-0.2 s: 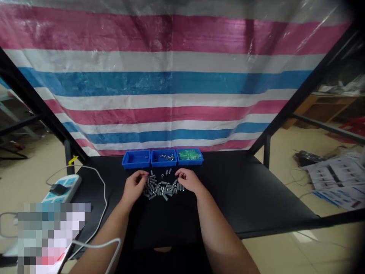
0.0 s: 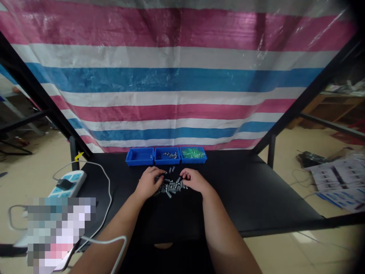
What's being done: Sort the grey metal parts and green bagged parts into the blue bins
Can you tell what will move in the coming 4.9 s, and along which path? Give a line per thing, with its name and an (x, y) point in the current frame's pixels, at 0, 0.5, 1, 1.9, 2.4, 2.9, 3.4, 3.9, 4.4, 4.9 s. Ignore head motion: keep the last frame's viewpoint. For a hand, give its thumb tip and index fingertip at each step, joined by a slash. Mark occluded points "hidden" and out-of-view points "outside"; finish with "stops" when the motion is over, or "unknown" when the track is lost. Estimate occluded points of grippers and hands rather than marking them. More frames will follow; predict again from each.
small metal nut: (171, 173) (181, 174) (163, 156) hidden hidden hidden hidden hidden hidden hidden
grey metal sleeve: hidden hidden hidden (150, 171) (141, 163) (145, 155) stops
small metal nut: hidden hidden hidden hidden hidden hidden (177, 176) (179, 172) (167, 154) hidden
left hand: (163, 176)/(166, 173) (159, 175)/(160, 173) (149, 172)/(149, 172) (147, 169)/(147, 170) (139, 164)/(138, 162) (139, 165)/(140, 163) (139, 180)/(140, 172) (139, 183)/(141, 181) stops
right hand: (184, 181)/(180, 177) (181, 175)/(179, 173) (166, 158)/(166, 152) (176, 178)/(171, 179) (173, 181)/(170, 183) (175, 179)/(170, 180) (180, 175)/(175, 173) (181, 172)/(177, 172) (169, 156)/(166, 153) (182, 165)/(181, 165)

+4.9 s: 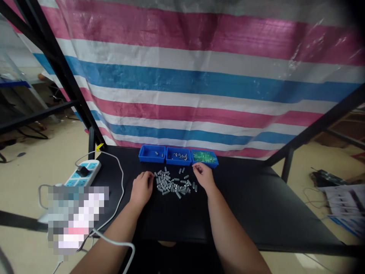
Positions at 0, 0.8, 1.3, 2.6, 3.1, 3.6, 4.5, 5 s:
grey metal sleeve: (154, 175) (155, 155) hidden hidden hidden hidden hidden hidden
small metal nut: hidden hidden hidden (170, 180) (179, 158) hidden hidden hidden
grey metal sleeve: hidden hidden hidden hidden (163, 173) (163, 173) (159, 164) (158, 151)
left hand: (151, 178)/(153, 177) (153, 158)/(154, 157) (157, 168)/(159, 165) (163, 172)/(163, 173) (163, 172)/(162, 173) (163, 172)/(163, 173) (159, 165)/(157, 164) (153, 146)/(149, 141)
right hand: (194, 167)/(192, 167) (190, 171)/(186, 169) (189, 172)/(188, 172) (171, 181)/(170, 181) (181, 158)/(180, 158) (185, 145)/(185, 146) (194, 167)/(195, 169) (193, 169)/(193, 170)

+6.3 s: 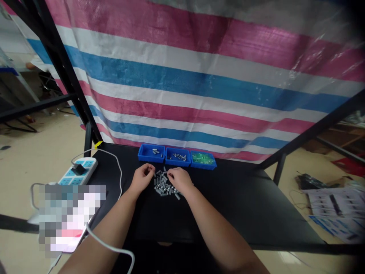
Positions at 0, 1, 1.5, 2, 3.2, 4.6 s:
left hand: (155, 170)/(155, 170) (156, 171)/(156, 172) (158, 174)/(159, 172) (158, 175)/(160, 174) (159, 175)/(162, 173) (159, 174)/(159, 175)
right hand: (170, 175)/(168, 176) (193, 155)/(192, 156) (181, 175)/(178, 170) (175, 170)/(174, 170) (181, 188)/(178, 186) (181, 152)/(182, 153)

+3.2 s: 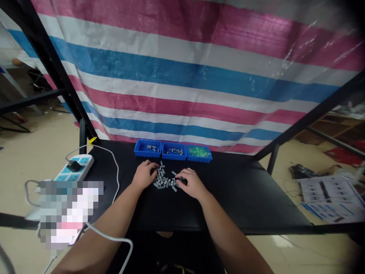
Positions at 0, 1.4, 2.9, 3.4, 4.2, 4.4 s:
small metal nut: hidden hidden hidden hidden (177, 179) (178, 164)
right hand: (178, 181)/(176, 178) (177, 145)/(179, 147) (162, 138)/(165, 138) (181, 154)/(182, 155) (177, 178)/(176, 180) (180, 165)/(178, 165)

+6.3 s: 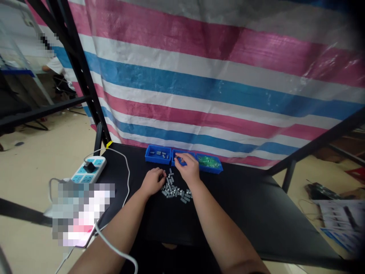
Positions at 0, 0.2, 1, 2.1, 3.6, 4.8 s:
grey metal sleeve: (176, 157) (163, 154) hidden hidden hidden hidden
grey metal sleeve: hidden hidden hidden hidden (190, 190) (172, 155)
right hand: (177, 159)/(175, 154) (167, 152)/(169, 144) (193, 179)/(190, 179) (195, 180)/(191, 177) (192, 190)/(189, 186) (172, 158)/(171, 154)

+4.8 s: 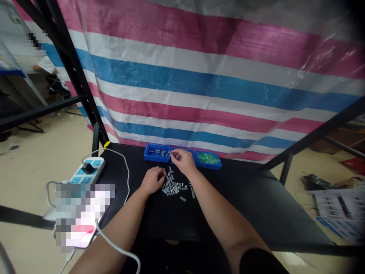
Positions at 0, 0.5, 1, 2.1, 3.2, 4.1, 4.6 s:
right hand: (171, 156)/(170, 153) (187, 166)/(185, 166) (188, 186)/(185, 186) (195, 150)/(196, 145) (189, 182)/(185, 178) (195, 169)/(193, 169) (194, 188)/(190, 186)

